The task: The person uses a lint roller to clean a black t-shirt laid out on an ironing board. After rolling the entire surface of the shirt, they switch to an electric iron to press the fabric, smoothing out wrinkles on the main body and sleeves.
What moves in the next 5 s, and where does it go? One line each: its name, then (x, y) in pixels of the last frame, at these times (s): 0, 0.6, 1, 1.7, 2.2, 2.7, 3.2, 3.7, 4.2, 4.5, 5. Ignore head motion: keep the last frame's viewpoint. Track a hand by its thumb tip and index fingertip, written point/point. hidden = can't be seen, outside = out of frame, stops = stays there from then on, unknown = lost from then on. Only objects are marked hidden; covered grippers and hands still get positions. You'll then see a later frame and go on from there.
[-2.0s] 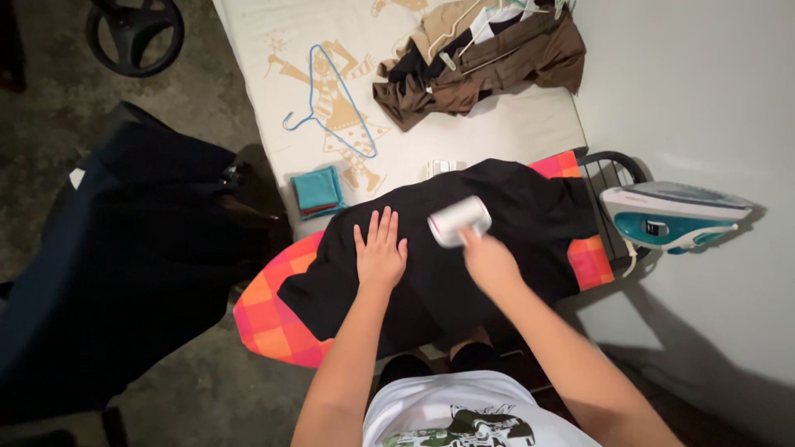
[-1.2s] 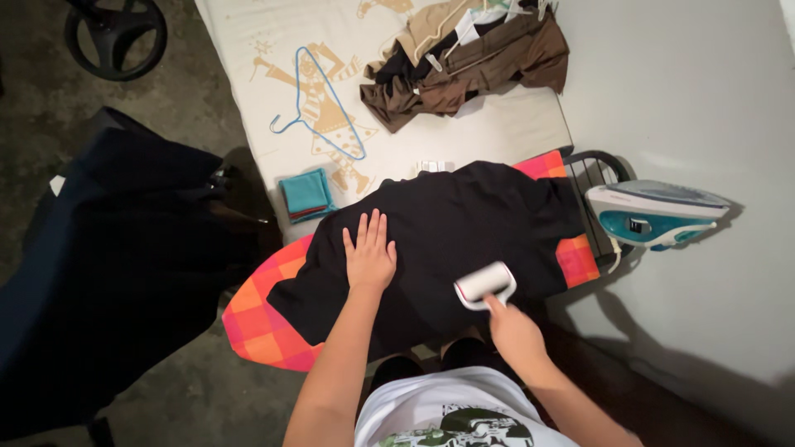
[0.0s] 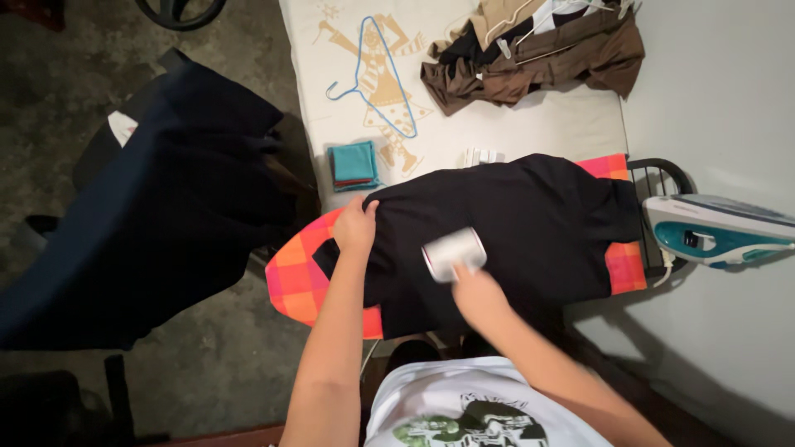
white lint roller: (455, 257) (457, 276) (419, 187) (422, 248) (405, 226) (504, 207) (550, 312) (577, 250) (537, 249) (617, 235) (620, 243)
black t-shirt: (478, 238) (478, 238) (478, 238) (478, 238) (478, 238) (478, 238) (478, 238) (474, 255) (454, 255) (465, 245) (440, 257)
left hand: (374, 202)/(362, 204) (365, 198)/(362, 201) (362, 198)/(360, 202) (362, 199)/(358, 201) (360, 198)/(357, 198) (413, 242)/(413, 219) (440, 269)/(441, 242) (386, 300)/(370, 283) (370, 317)/(371, 296) (454, 275)/(459, 258) (568, 230)/(559, 204)
right hand: (458, 277)/(455, 262) (458, 290)/(456, 278) (423, 213)/(422, 203) (428, 271)/(424, 253) (411, 250)/(406, 240) (504, 231)/(501, 228) (562, 327)/(558, 310) (582, 274)/(599, 243) (558, 275)/(554, 247) (614, 264)/(633, 235) (610, 273)/(643, 246)

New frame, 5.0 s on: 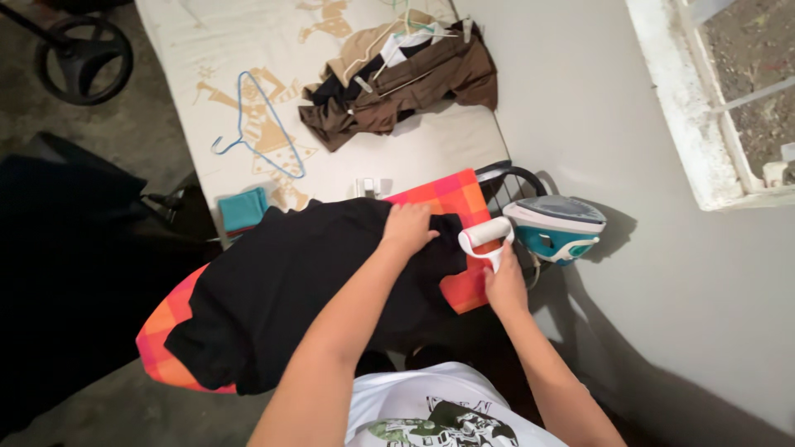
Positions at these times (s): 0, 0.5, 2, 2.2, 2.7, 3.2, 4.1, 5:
white lint roller: (488, 240) (488, 247) (486, 195) (485, 192) (499, 188) (477, 186) (401, 218) (440, 202)
left hand: (437, 236)/(425, 213) (393, 248)/(379, 234) (448, 211)/(459, 207) (443, 204)/(446, 202) (414, 223)/(402, 209) (369, 205)/(358, 205) (364, 204)/(359, 203) (367, 210)/(362, 207)
right hand: (486, 269)/(508, 239) (457, 280)/(457, 263) (454, 228)/(469, 218) (448, 222)/(468, 213) (470, 215)/(486, 210) (472, 214)/(482, 206) (413, 217)/(430, 210) (454, 218)/(457, 209)

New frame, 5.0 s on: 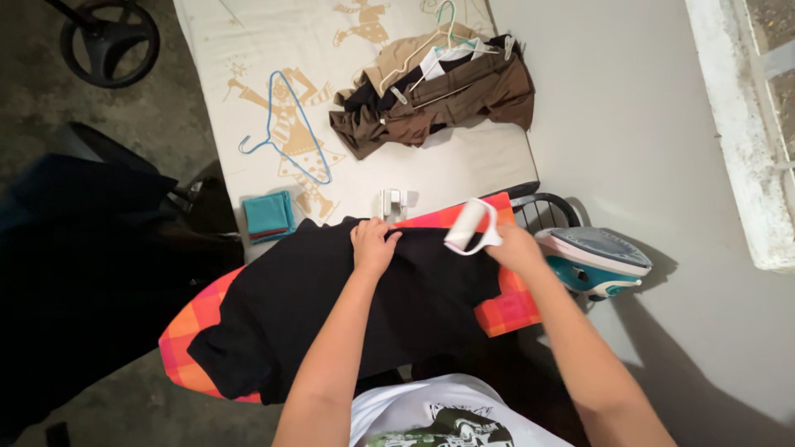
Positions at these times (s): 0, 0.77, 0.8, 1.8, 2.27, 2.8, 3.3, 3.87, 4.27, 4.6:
white lint roller: (473, 228) (448, 247) (444, 252) (469, 263) (465, 228) (480, 219) (503, 250) (553, 262) (449, 275) (383, 286)
black t-shirt: (342, 302) (342, 302) (342, 302) (342, 302) (342, 302) (342, 302) (338, 303) (391, 286) (401, 311) (412, 309)
left hand: (400, 233)/(395, 229) (404, 234)/(393, 228) (403, 233)/(393, 228) (402, 231)/(394, 224) (401, 232)/(393, 227) (396, 230)/(391, 225) (401, 237)/(396, 230) (514, 252)/(520, 245) (333, 317)/(327, 306) (298, 320)/(282, 326)
right hand: (487, 247)/(490, 237) (458, 249)/(471, 240) (455, 252)/(468, 243) (484, 267)/(492, 264) (468, 232)/(487, 226) (482, 231)/(503, 228) (511, 258)/(528, 259) (561, 281)/(577, 285) (469, 299)/(473, 284) (398, 304)/(409, 293)

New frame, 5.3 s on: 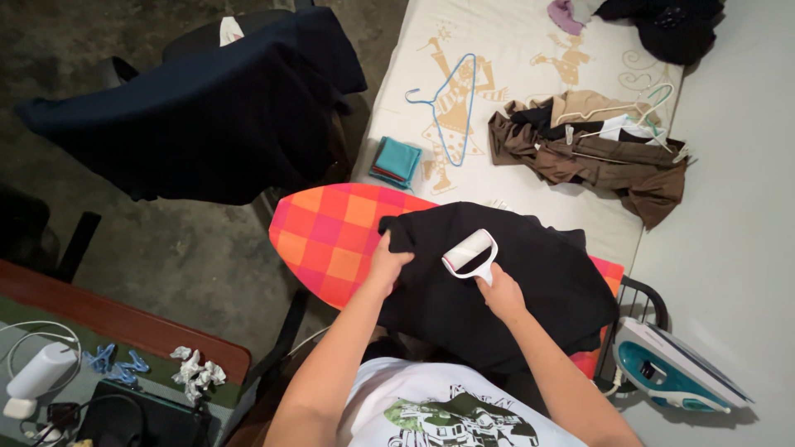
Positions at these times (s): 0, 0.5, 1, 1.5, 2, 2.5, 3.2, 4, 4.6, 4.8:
white lint roller: (472, 257) (474, 256) (474, 252) (456, 267) (435, 211) (402, 195) (423, 249) (422, 243) (437, 200) (537, 216)
left hand: (407, 252)/(389, 226) (401, 264)/(386, 243) (396, 258)/(378, 248) (393, 272)/(385, 235) (396, 281)/(387, 241) (393, 274)/(383, 264) (385, 277)/(395, 253) (394, 286)/(381, 242) (386, 285)/(377, 243) (379, 273)/(369, 235)
right hand: (476, 278)/(486, 278) (477, 276)/(486, 271) (478, 275)/(486, 269) (462, 283)/(460, 289) (441, 218)/(437, 237) (408, 203)/(410, 223) (426, 246)/(419, 261) (420, 240)/(416, 254) (443, 202)/(436, 222) (508, 235)/(512, 239)

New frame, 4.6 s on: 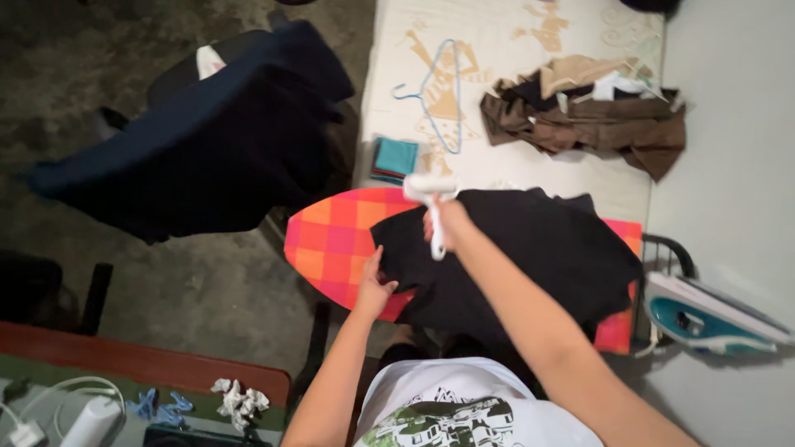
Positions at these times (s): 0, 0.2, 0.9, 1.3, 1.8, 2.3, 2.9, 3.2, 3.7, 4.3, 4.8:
white lint roller: (431, 195) (533, 193) (583, 300) (621, 262) (616, 284) (629, 293) (571, 302) (563, 297) (566, 298) (534, 296) (532, 300)
black t-shirt: (509, 263) (509, 263) (477, 257) (494, 264) (491, 266) (497, 264) (541, 251) stops
left hand: (396, 287)/(380, 247) (387, 276)/(370, 240) (391, 269)/(377, 273) (391, 227)/(399, 227) (381, 261)/(369, 268) (369, 282)/(348, 279) (518, 351)/(538, 344) (502, 351)/(527, 338) (502, 347)/(528, 338) (470, 330)/(495, 317) (472, 329)/(495, 316)
right hand: (437, 196)/(433, 217) (507, 217)/(512, 220) (553, 318)/(563, 319) (588, 289)/(600, 280) (581, 302)/(590, 301) (599, 311)/(609, 308) (570, 337)/(585, 313) (561, 323)/(567, 298) (562, 327)/(569, 300) (534, 317)/(540, 294) (533, 323)/(538, 301)

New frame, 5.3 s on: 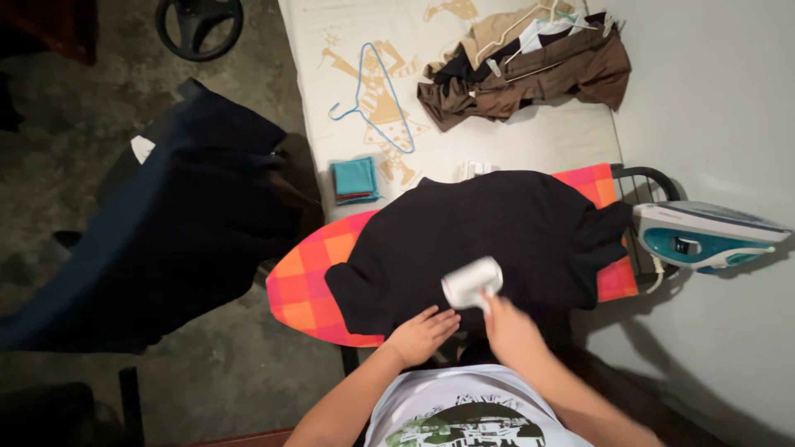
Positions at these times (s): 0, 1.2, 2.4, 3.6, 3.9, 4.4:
white lint roller: (473, 284) (445, 306) (449, 308) (505, 295) (481, 194) (512, 258)
left hand: (439, 341)/(456, 323) (383, 285)/(367, 258) (382, 283)/(367, 255) (417, 277)/(410, 243) (459, 308)/(447, 251) (460, 304)/(441, 247)
right hand: (487, 307)/(485, 280) (455, 322)/(453, 299) (456, 334)/(452, 309) (515, 317)/(515, 294) (490, 226)/(492, 208) (515, 287)/(520, 263)

